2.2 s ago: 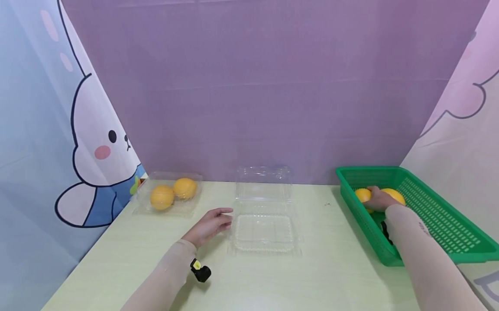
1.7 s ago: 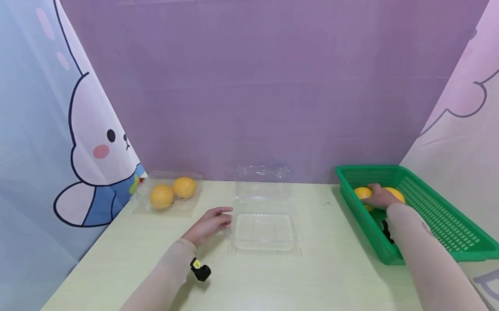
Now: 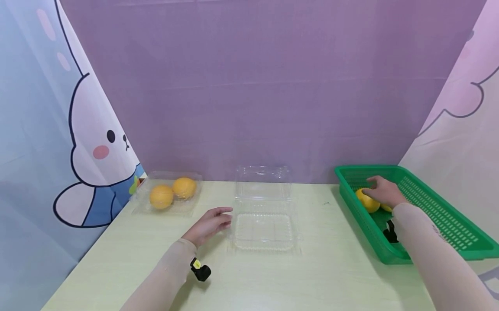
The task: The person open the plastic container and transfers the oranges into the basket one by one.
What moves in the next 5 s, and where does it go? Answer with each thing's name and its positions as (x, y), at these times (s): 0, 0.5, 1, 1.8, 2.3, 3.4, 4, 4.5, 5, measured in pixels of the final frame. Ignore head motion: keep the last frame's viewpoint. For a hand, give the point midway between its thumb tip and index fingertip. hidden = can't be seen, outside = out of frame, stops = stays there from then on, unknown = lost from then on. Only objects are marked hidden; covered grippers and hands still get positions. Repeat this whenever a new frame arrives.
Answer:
right hand: (364, 185) (362, 182) (352, 175) (335, 177) (321, 186) (302, 210) (295, 218) (295, 220) (298, 222)

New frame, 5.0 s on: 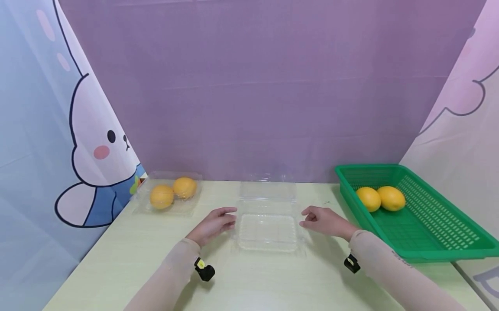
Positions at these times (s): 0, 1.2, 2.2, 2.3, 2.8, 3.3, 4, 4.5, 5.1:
empty clear plastic clamshell container: (268, 217) (282, 218) (289, 217) (290, 217) (296, 217) (304, 218) (311, 217) stops
left hand: (234, 214) (249, 215) (257, 214) (259, 214) (266, 214) (275, 214) (282, 215) (283, 215) (278, 212)
right hand: (299, 221) (315, 219) (322, 212) (323, 212) (329, 211) (339, 213) (344, 212) (340, 208) (327, 206)

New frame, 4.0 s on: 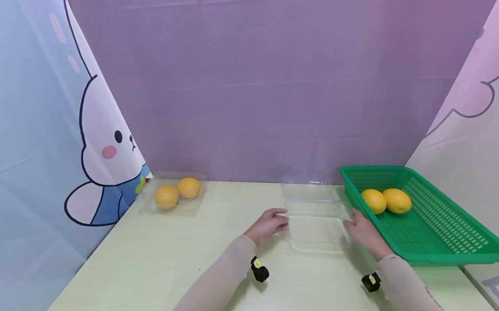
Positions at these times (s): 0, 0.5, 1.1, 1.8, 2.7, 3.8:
left hand: (286, 216) (287, 216) (282, 213) (266, 207) (245, 201) (206, 195)
right hand: (348, 214) (345, 210) (331, 207) (313, 205) (283, 202) (258, 203)

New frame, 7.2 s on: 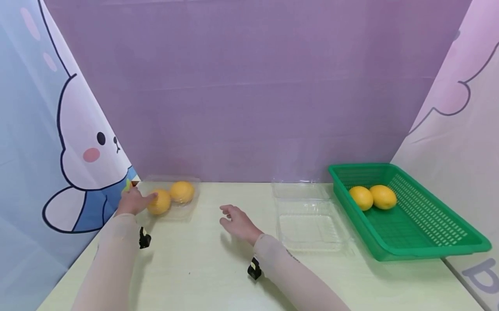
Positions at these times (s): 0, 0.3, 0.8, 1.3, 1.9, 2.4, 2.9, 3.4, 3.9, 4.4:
clear plastic clamshell container with two oranges: (168, 198) (172, 199) (177, 201) (186, 204) (197, 206) (207, 207) (211, 207) (216, 209) stops
left hand: (144, 193) (147, 194) (153, 198) (160, 202) (172, 205) (182, 207) (186, 207) stops
right hand: (218, 213) (218, 213) (217, 214) (217, 213) (219, 206) (227, 204) (232, 203) (239, 202) stops

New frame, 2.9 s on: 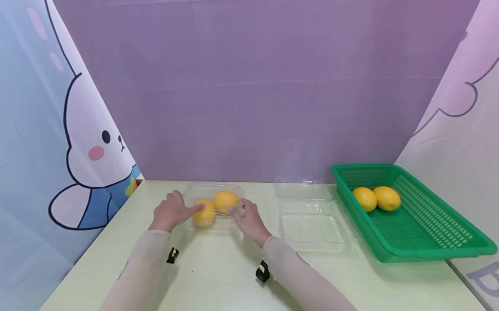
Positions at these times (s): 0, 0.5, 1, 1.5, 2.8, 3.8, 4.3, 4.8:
right hand: (235, 203) (242, 201) (245, 201) (245, 201) (243, 215) stops

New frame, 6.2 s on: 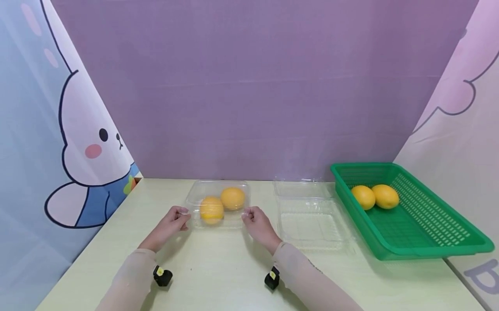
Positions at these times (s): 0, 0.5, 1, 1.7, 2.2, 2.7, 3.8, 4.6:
left hand: (187, 214) (186, 215) (185, 214) (185, 199) (184, 187) (185, 177) (191, 174) unknown

